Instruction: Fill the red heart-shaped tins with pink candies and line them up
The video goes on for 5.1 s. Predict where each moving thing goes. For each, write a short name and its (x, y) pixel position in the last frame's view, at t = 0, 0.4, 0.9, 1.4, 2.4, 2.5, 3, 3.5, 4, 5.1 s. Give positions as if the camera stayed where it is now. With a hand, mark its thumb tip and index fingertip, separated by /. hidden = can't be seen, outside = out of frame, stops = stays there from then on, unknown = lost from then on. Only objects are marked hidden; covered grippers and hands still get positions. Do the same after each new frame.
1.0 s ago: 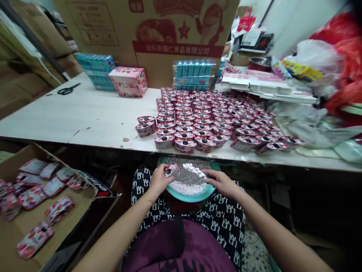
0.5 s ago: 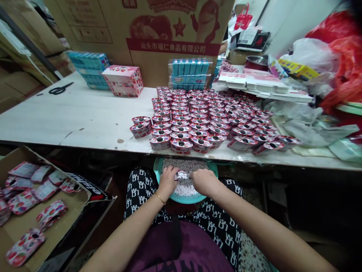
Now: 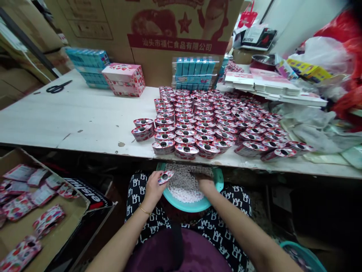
metal candy scoop: (188, 180) (186, 179) (187, 182) (204, 186) (185, 186) (182, 187) (188, 183) (188, 184) (191, 182) (185, 184)
red candy tin: (166, 178) (162, 177) (175, 182) (152, 174) (141, 136) stops
red candy tin: hidden hidden hidden hidden hidden hidden hidden (135, 190) (179, 183) (167, 171)
left hand: (167, 181)/(165, 174) (164, 181)/(161, 173) (174, 187)/(177, 179) (151, 180)/(151, 170) unknown

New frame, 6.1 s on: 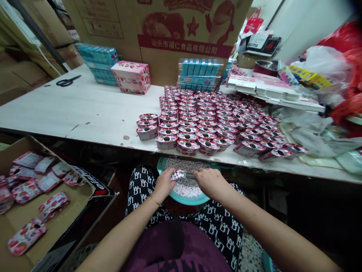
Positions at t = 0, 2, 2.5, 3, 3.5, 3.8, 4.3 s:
metal candy scoop: (188, 175) (195, 184) (189, 181) (190, 178) (191, 174) (191, 171) (181, 176)
red candy tin: (175, 175) (148, 131) stops
red candy tin: (54, 206) (54, 206) (40, 195) (156, 172) (175, 173) (173, 172) (162, 168)
left hand: (174, 179)/(177, 171) (57, 210)/(44, 199) (43, 195)/(45, 190) (152, 170)/(155, 170) (181, 175)/(177, 169) (178, 173)/(174, 167) (159, 168)/(160, 165)

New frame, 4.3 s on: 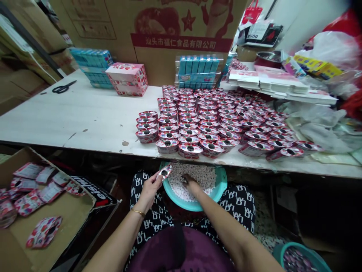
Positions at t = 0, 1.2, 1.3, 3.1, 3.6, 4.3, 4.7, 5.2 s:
metal candy scoop: (185, 180) (206, 178) (206, 179) (184, 184) (190, 178) (198, 177) (187, 178) (191, 178)
red candy tin: (165, 173) (179, 176) (179, 174) (146, 144) stops
red candy tin: (44, 232) (44, 232) (44, 232) (58, 210) (166, 180) (181, 176) (162, 175) (171, 177)
left hand: (161, 175)/(162, 171) (173, 178)/(177, 175) (174, 176)/(178, 174) (27, 217)/(56, 202) (166, 183)/(165, 177) (182, 183)/(182, 174) (165, 179)/(162, 172) (170, 182)/(171, 172)
right hand: (187, 184)/(184, 177) (220, 185)/(213, 177) (221, 187)/(214, 179) (189, 187)/(184, 182) (197, 186)/(192, 178) (214, 183)/(207, 181) (189, 182)/(185, 175) (202, 185)/(195, 177)

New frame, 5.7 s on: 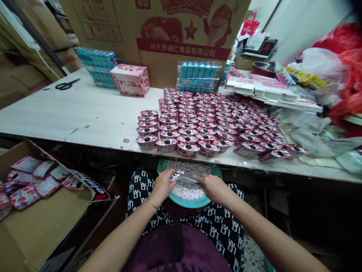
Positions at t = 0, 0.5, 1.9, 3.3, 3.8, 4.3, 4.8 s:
metal candy scoop: (189, 178) (197, 182) hidden hidden hidden (186, 187) (208, 176)
red candy tin: (148, 124) (148, 124) (143, 114) hidden hidden hidden hidden
red candy tin: (147, 131) (147, 131) (138, 118) hidden hidden hidden hidden
red candy tin: (147, 142) (147, 142) (140, 126) hidden hidden hidden hidden
red candy tin: (175, 175) (164, 175) (145, 133) (150, 110) stops
red candy tin: hidden hidden (43, 187) (43, 187) (68, 214) (49, 217) (138, 236)
red candy tin: hidden hidden (55, 174) (55, 174) (80, 195) (80, 190) (80, 190)
red candy tin: (147, 118) (147, 118) (141, 110) hidden hidden hidden hidden
red candy tin: (149, 113) (149, 113) (141, 102) hidden hidden hidden hidden
left hand: (174, 181)/(175, 172) (160, 180)/(164, 170) (145, 135)/(146, 120) unknown
right hand: (200, 184)/(193, 179) (208, 189)/(202, 182) (138, 114)/(136, 114) unknown

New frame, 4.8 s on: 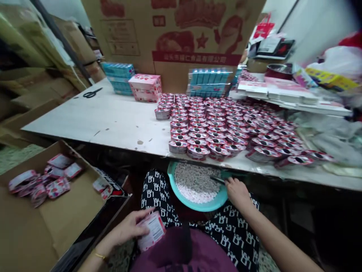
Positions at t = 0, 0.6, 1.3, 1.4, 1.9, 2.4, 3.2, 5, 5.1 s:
metal candy scoop: (218, 180) (194, 174) (199, 174) (199, 169) (202, 181) (198, 173) (208, 175) (195, 190) (195, 190)
red candy tin: (150, 230) (168, 177) (183, 178) (183, 177) (172, 174) (173, 175) (180, 174) (162, 118) (162, 118)
left hand: (149, 232)/(156, 213) (166, 177)/(168, 172) (182, 176)/(184, 172) (182, 176)/(184, 172) (170, 174)/(171, 169) (170, 175)/(172, 171) (179, 179)/(183, 176) (104, 143)/(96, 139) (86, 165)/(77, 163)
right hand: (226, 186)/(224, 185) (199, 181)/(196, 176) (208, 176)/(206, 179) (208, 175)/(205, 178) (208, 185)/(203, 182) (208, 182)/(202, 175) (219, 180)/(213, 174) unknown

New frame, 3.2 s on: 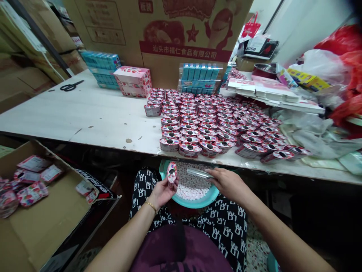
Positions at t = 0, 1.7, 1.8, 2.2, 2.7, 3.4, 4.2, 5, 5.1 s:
metal candy scoop: (199, 173) (187, 188) (187, 188) (189, 187) (195, 184) (206, 178) (186, 178) (190, 175) (191, 176)
red candy tin: (172, 173) (152, 115) stops
red candy tin: (84, 187) (84, 187) (84, 187) (81, 187) (105, 188) (181, 176) (160, 172) (175, 177) (175, 176)
left hand: (171, 178)/(175, 175) (84, 142)/(75, 138) (64, 168)/(51, 166) (86, 184)/(75, 186) (101, 191)/(99, 184) (183, 180)/(184, 173) (165, 174)/(158, 169) (175, 179)/(177, 172) (175, 180)/(178, 173)

